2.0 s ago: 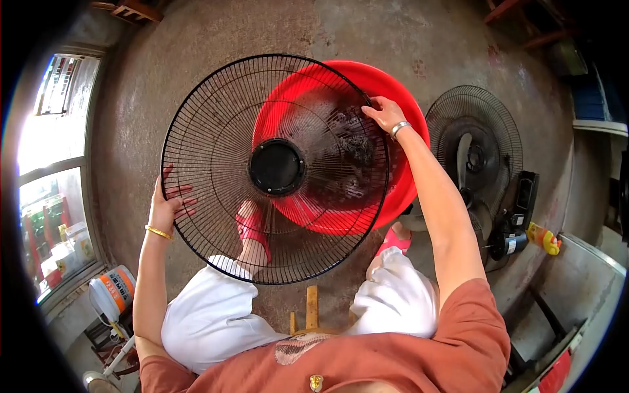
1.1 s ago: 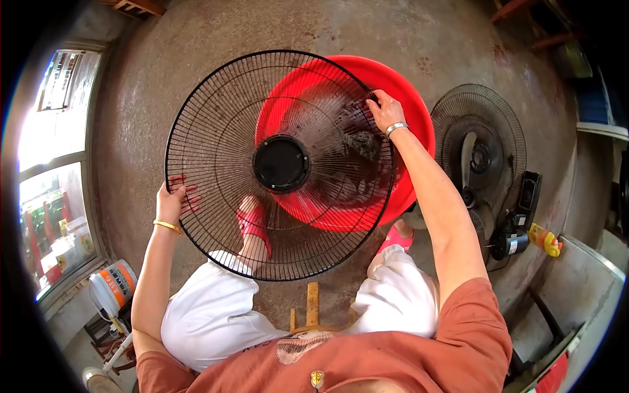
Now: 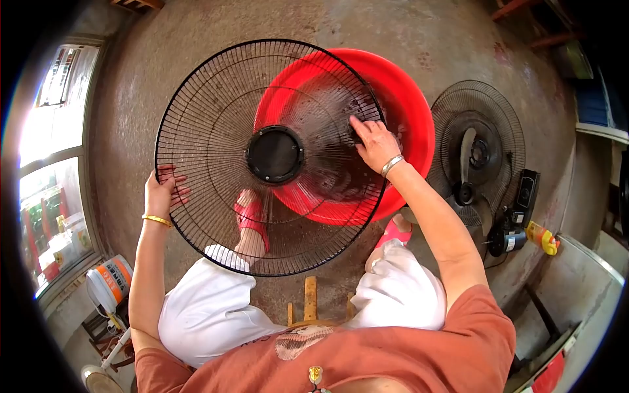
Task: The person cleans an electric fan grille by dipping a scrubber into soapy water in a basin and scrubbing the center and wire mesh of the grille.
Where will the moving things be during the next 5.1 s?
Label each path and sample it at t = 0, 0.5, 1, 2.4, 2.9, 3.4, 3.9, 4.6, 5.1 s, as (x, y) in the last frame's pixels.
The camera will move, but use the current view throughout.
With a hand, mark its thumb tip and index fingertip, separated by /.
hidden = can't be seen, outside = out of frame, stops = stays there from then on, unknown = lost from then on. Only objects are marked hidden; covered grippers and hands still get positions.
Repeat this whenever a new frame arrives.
dark steel wool scrubber: (358, 135) (341, 117) (360, 112) (346, 129) (353, 125) (350, 143) (334, 151) (327, 151) (307, 169)
right hand: (360, 145)/(354, 120) (342, 129)/(337, 127) (359, 113)/(355, 112) (353, 135)/(351, 130) (356, 127)/(353, 126) (355, 145)/(353, 146) (340, 151)/(337, 151) (335, 150)/(334, 151) (320, 163)/(318, 161)

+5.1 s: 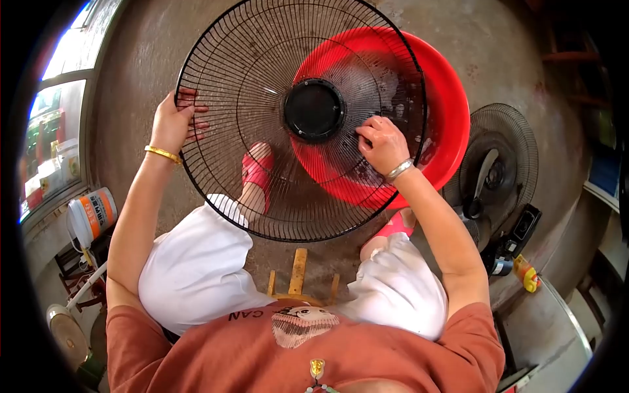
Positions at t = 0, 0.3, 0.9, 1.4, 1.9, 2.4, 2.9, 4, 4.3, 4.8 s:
dark steel wool scrubber: (367, 139) (348, 140) (348, 139) (350, 139) (350, 138) (339, 145) (440, 127) (345, 126) (366, 127) (368, 129)
right hand: (363, 137)/(361, 134) (349, 146)/(348, 144) (348, 145)/(348, 142) (351, 142)/(349, 138) (350, 141)/(349, 139) (338, 150)/(338, 148) (435, 125)/(437, 120) (344, 128)/(345, 127) (361, 127)/(360, 128) (363, 131)/(362, 128)

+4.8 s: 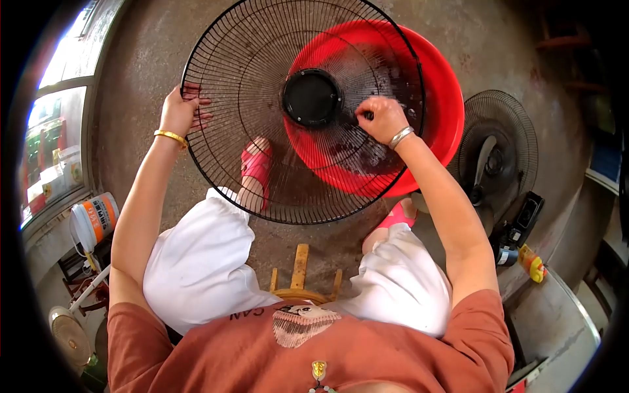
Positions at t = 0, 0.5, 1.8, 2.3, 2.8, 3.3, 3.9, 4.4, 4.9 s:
dark steel wool scrubber: (366, 115) (359, 117) (347, 112) (345, 113) (442, 106) (430, 114) (363, 95) (358, 91) (381, 86)
right hand: (361, 117)/(360, 114) (360, 114)/(358, 114) (345, 114)/(346, 113) (345, 115)/(344, 114) (436, 100)/(440, 98) (431, 121)/(427, 111) (358, 95)/(361, 87) (356, 90)/(356, 88) (376, 86)/(377, 83)

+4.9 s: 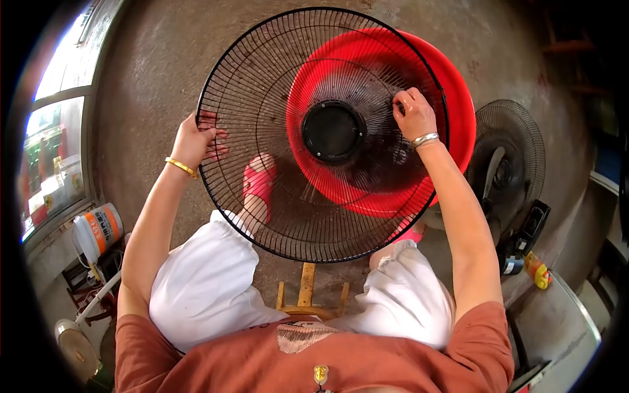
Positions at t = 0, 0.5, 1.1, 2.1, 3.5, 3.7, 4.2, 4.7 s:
black wire fan grille with solid hub: (332, 132) (333, 139) (331, 144) (330, 146) (328, 155) (328, 153) (331, 148) (326, 141)
dark steel wool scrubber: (401, 106) (402, 100) (367, 118) (442, 86) (380, 105) (374, 118) (376, 120) (451, 109)
right hand: (396, 106)/(397, 103) (404, 101)/(400, 100) (367, 116)/(367, 115) (438, 82)/(440, 78) (379, 109)/(376, 106) (369, 118)/(368, 115) (374, 120)/(373, 120) (446, 106)/(449, 103)

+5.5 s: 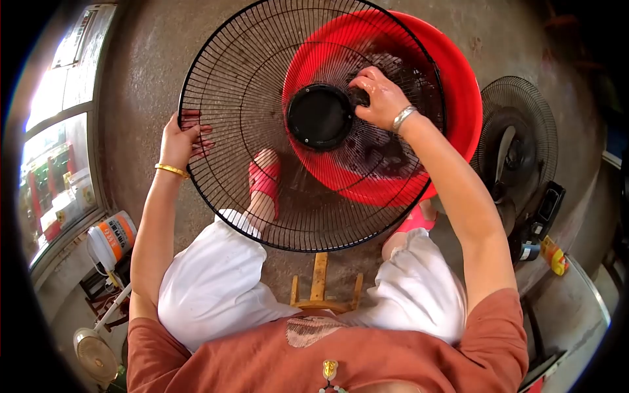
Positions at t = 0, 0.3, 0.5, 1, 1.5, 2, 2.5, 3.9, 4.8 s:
black wire fan grille with solid hub: (320, 117) (320, 124) (319, 125) (322, 133) (318, 115) (295, 54) (406, 48) (293, 136) (290, 85)
dark steel wool scrubber: (359, 96) (370, 156) (367, 101) (341, 195) (357, 120) (442, 98) (505, 115) (412, 173) (399, 87)
left hand: (196, 126)/(198, 113) (197, 125)/(199, 115) (198, 127)/(201, 115) (203, 127)/(205, 117) (195, 120)/(196, 110) (143, 96)/(141, 80) (94, 149)/(66, 119) (131, 170)/(155, 187) (104, 112)/(120, 128)
right hand: (361, 105)/(353, 84) (374, 160)/(364, 150) (367, 110)/(361, 90) (344, 203)/(336, 188) (356, 127)/(355, 111) (443, 108)/(437, 83) (515, 114)/(507, 103) (410, 182)/(408, 159) (400, 100)/(401, 69)

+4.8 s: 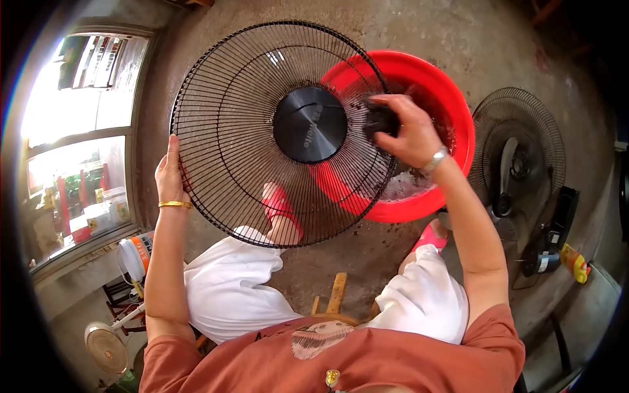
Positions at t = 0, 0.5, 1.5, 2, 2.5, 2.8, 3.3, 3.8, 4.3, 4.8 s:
black wire fan grille with solid hub: (310, 125) (316, 122) (323, 114) (319, 111) (310, 114) (289, 116) (267, 124) (268, 131) (273, 135) (278, 133)
dark steel wool scrubber: (380, 120) (381, 124) (393, 130) (427, 133) (396, 141) (416, 154) (410, 163) (422, 141) (410, 134) (430, 137)
left hand: (175, 134)/(186, 148) (175, 128)/(183, 149) (178, 128)/(190, 141) (177, 122)/(186, 138) (182, 131)/(189, 150) (179, 140)/(183, 164) (185, 152)/(192, 175) (186, 155)/(193, 179) (191, 154)/(199, 178) (186, 148)/(198, 169)
right hand: (383, 129)/(380, 106) (383, 132)/(375, 106) (391, 136)/(393, 120) (427, 138)/(428, 129) (395, 145)/(397, 131) (415, 160)/(417, 151) (410, 167)/(412, 157) (423, 153)/(419, 147) (411, 139)/(412, 125) (432, 144)/(430, 136)

